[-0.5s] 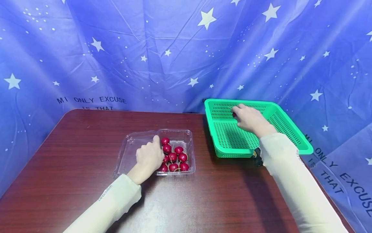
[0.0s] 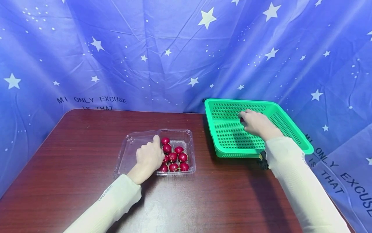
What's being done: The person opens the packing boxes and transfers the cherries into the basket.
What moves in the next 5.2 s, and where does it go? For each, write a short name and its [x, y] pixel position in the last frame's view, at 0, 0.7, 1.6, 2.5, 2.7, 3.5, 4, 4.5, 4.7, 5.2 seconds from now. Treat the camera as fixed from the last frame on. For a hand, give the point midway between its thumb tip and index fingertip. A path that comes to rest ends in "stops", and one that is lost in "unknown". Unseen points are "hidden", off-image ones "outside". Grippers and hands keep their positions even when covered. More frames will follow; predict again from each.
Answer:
red cherry: [242, 120] [245, 131] [244, 140] stops
right hand: [246, 121] [249, 132] [248, 133] [242, 124] [239, 122] [213, 113] [197, 115] [182, 126] [176, 130] [169, 140]

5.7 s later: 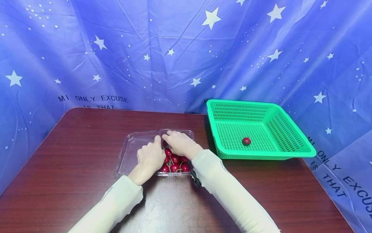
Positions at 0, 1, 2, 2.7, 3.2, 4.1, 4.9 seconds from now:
red cherry: [165, 143] [166, 144] [170, 140] [177, 131] [188, 125] [209, 115] [233, 116]
right hand: [170, 143] [172, 145] [174, 141] [181, 133] [190, 126] [212, 117] [236, 116]

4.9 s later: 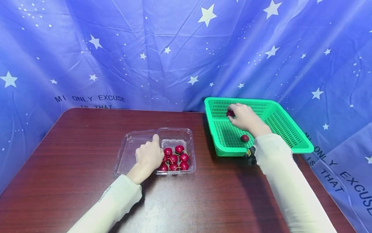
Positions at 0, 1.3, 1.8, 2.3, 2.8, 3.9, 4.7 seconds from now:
red cherry: [230, 114] [256, 125] [255, 128] [254, 130] [255, 140] stops
right hand: [233, 114] [259, 126] [258, 129] [258, 130] [257, 132] [245, 122] [221, 113]

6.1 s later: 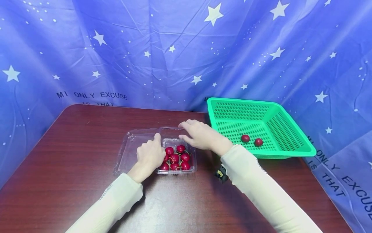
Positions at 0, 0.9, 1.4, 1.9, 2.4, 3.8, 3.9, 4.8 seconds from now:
red cherry: [181, 149] hidden hidden hidden hidden [180, 140] [181, 139] [192, 126]
right hand: [184, 132] [179, 149] [182, 152] [181, 151] [180, 148] [184, 142] [184, 141] [193, 128]

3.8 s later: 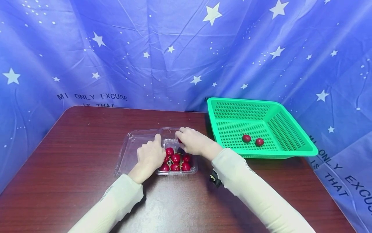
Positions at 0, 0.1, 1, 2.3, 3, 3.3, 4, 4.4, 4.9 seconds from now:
red cherry: [180, 140] [181, 139] [192, 127] [225, 113] [243, 117] [248, 119] [255, 124] [257, 128] [255, 130]
right hand: [184, 143] [184, 142] [193, 129] [224, 114] [243, 118] [249, 120] [259, 127] [262, 130] [260, 131]

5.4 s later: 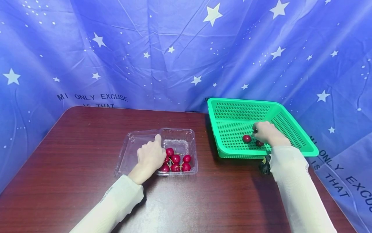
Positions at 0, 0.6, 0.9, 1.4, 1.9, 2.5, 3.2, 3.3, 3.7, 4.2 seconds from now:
right hand: [259, 132] [257, 133] [258, 133] [258, 131] [255, 126] [243, 118] [226, 115] [222, 116] [210, 119] [195, 127]

